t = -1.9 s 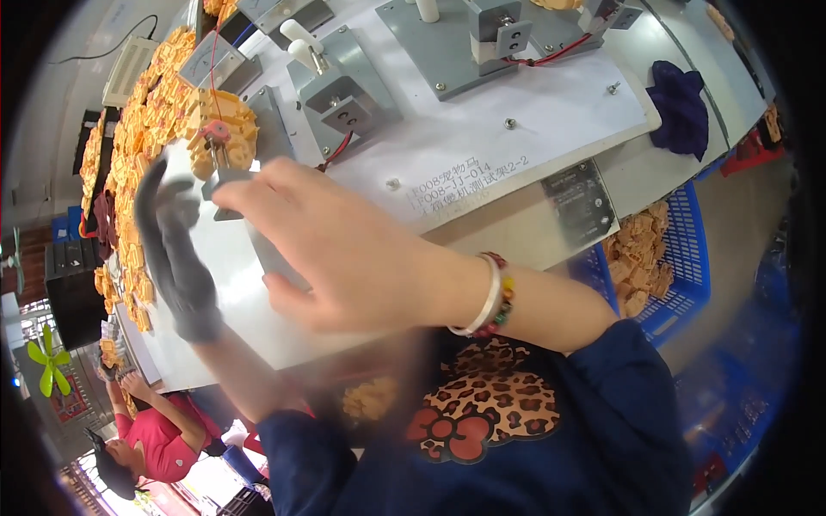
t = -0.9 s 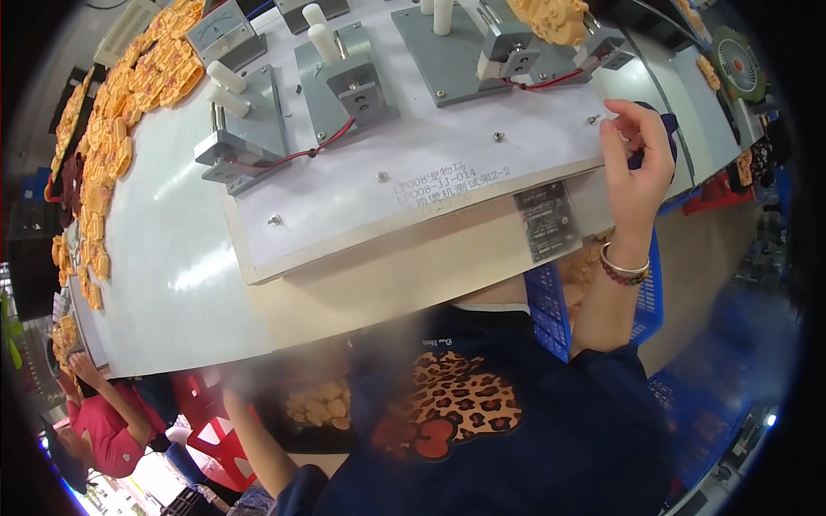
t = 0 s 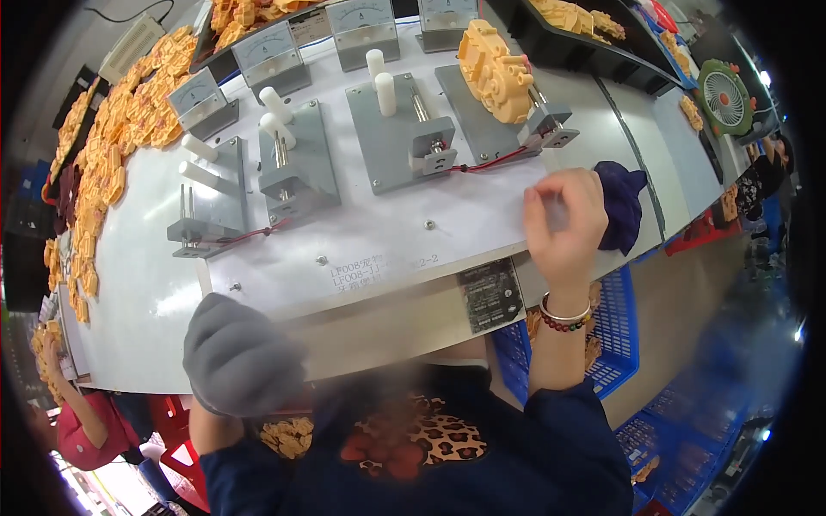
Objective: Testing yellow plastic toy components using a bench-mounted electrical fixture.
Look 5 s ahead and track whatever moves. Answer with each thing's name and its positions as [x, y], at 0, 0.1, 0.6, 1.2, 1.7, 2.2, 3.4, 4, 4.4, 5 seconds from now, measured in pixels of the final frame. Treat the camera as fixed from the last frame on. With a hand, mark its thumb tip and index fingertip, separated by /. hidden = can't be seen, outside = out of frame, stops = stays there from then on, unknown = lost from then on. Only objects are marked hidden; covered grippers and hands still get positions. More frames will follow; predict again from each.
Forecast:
left hand: [289, 355]/[287, 349] [262, 337]/[256, 329] [219, 300]/[224, 291] [227, 302]/[230, 291] [230, 301]/[233, 292] [228, 301]/[232, 292] [474, 53]/[492, 41] unknown
right hand: [534, 191]/[547, 189] [538, 193]/[550, 199] [543, 194]/[547, 195] [545, 193]/[553, 189] [547, 181]/[553, 188] [549, 186]/[555, 186] [530, 212]/[550, 167] [523, 222]/[551, 174] [522, 207]/[547, 148] [512, 280]/[548, 231]

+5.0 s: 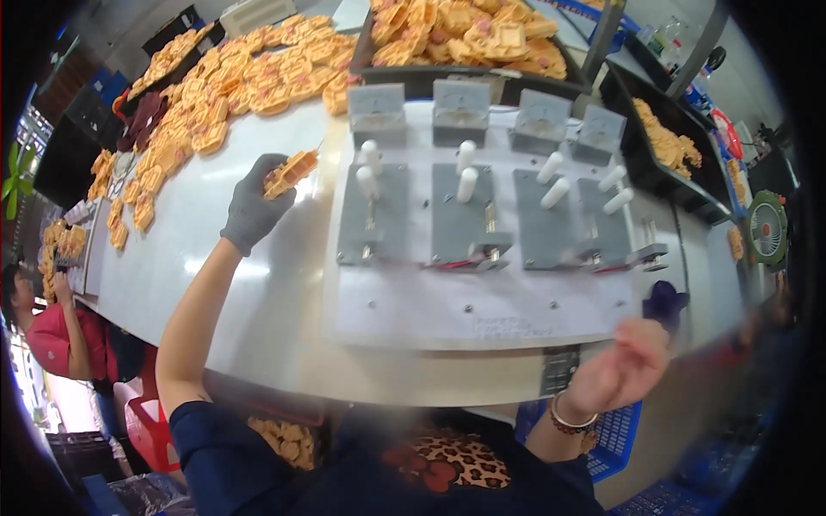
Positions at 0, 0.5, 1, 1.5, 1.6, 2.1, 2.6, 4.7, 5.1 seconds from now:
yellow plastic toy gearbox: [290, 173] [318, 154] [347, 172] [360, 182] stops
yellow plastic toy gearbox: hidden hidden hidden hidden hidden [283, 146] [304, 162] [459, 182] [459, 182]
left hand: [292, 192]/[287, 165] [296, 177]/[305, 139] [330, 169]/[372, 141] [275, 113]/[281, 87] [276, 111]/[270, 85] [286, 167]/[275, 144] [296, 191]/[293, 148] [302, 222]/[302, 195] [307, 228]/[305, 200]
right hand: [601, 361]/[634, 333] [368, 328]/[362, 261] [380, 333]/[360, 281] [360, 332]/[385, 249] [357, 337]/[379, 255] [371, 337]/[386, 274] [468, 307]/[485, 257] [519, 324]/[549, 273] [448, 259]/[484, 192]

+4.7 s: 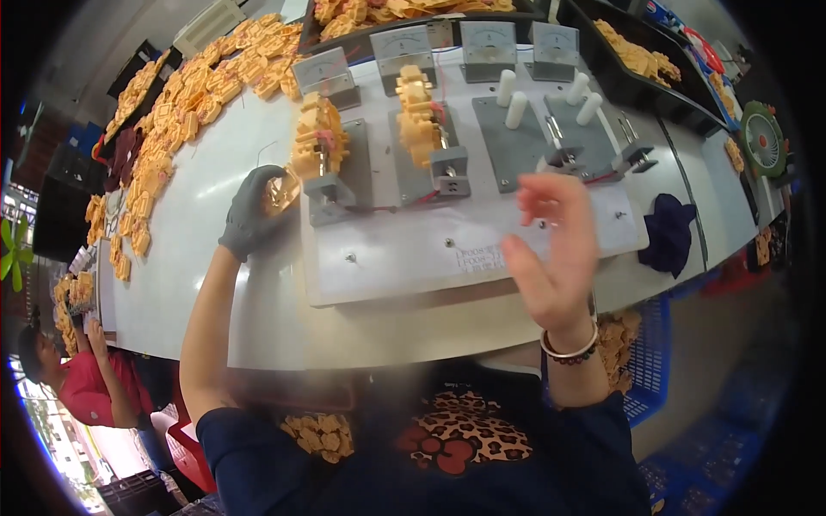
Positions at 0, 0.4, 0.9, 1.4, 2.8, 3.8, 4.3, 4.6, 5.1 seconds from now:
yellow plastic toy gearbox: [280, 192] [284, 196] [284, 195] [283, 197] [288, 222] stops
left hand: [288, 198]/[282, 172] [294, 203]/[286, 176] [293, 202]/[286, 176] [294, 204]/[286, 177] [417, 168]/[435, 92] [428, 214]/[462, 103] [441, 190]/[461, 93] [439, 196]/[447, 95] [423, 199]/[426, 109]
right hand: [511, 244]/[531, 182] [419, 187]/[449, 120] [471, 207]/[500, 142] [456, 251]/[459, 245] [448, 273]/[461, 250] [447, 269]/[460, 247] [447, 267]/[462, 251] [434, 276]/[449, 245] [440, 273]/[454, 252]

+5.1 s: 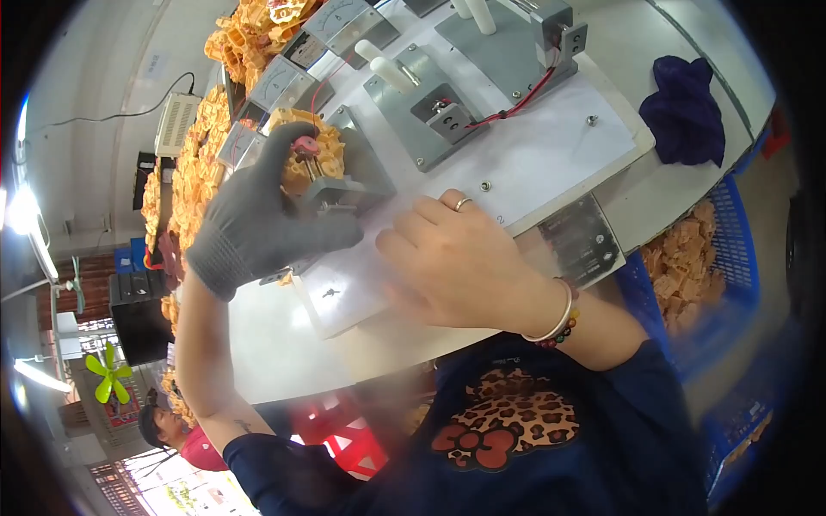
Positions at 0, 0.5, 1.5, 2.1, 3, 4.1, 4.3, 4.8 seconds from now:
left hand: [342, 226]/[310, 138] [343, 219]/[308, 152] [355, 219]/[317, 151] [338, 237]/[311, 148] [339, 223]/[315, 146] [246, 135]/[292, 144] [234, 109]/[296, 140] [261, 130]/[302, 131]
right hand: [404, 278]/[407, 253] [399, 287]/[406, 262] [399, 281]/[403, 265] [394, 282]/[395, 262] [391, 276]/[390, 256] [389, 285]/[388, 262] [395, 283]/[395, 263] [378, 275]/[370, 224]

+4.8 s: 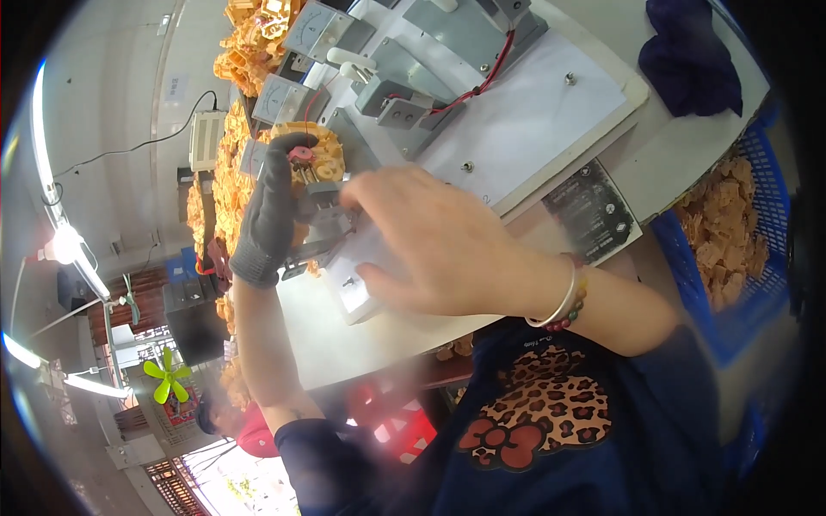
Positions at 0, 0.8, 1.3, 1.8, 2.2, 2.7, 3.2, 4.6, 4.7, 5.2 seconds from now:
yellow plastic toy gearbox: [311, 155] [304, 52] [357, 72] stops
yellow plastic toy gearbox: [311, 268] [311, 268] [311, 268] [311, 268] [311, 268] [332, 243] [321, 314] [373, 333] [374, 333] [368, 331]
left hand: [261, 147]/[305, 137] [305, 18]/[314, 30] [334, 62]/[342, 43] [263, 180]/[273, 128] [226, 322]/[245, 295] [341, 250]/[315, 241] [307, 333]/[319, 301] [358, 350]/[361, 317] stops
right hand: [381, 263]/[368, 217] [421, 164]/[393, 82] [446, 183]/[426, 104] [459, 172]/[465, 79] [465, 180]/[476, 146] [482, 171]/[501, 163] [459, 230]/[439, 208] [341, 111]/[345, 126] [334, 112]/[339, 127] [334, 116]/[337, 122]

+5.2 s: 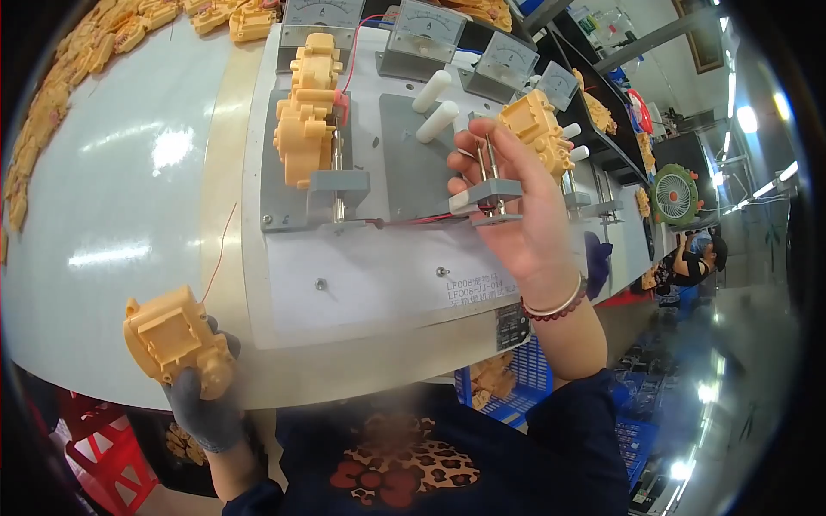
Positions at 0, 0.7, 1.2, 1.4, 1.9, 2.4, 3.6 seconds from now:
yellow plastic toy gearbox: [177, 341] [176, 337] [243, 346] [247, 351] [434, 118] [468, 125] [468, 125]
left hand: [182, 372]/[172, 310] [120, 368]/[170, 283] [142, 422]/[211, 273] [117, 386]/[184, 226] [450, 84]/[442, 50] outside [528, 111]/[473, 80]
right hand: [502, 133]/[477, 128] [519, 215]/[521, 145] [470, 264]/[502, 185] [460, 272]/[479, 216] [459, 285]/[477, 228] [455, 278]/[529, 193] [465, 289]/[481, 261]

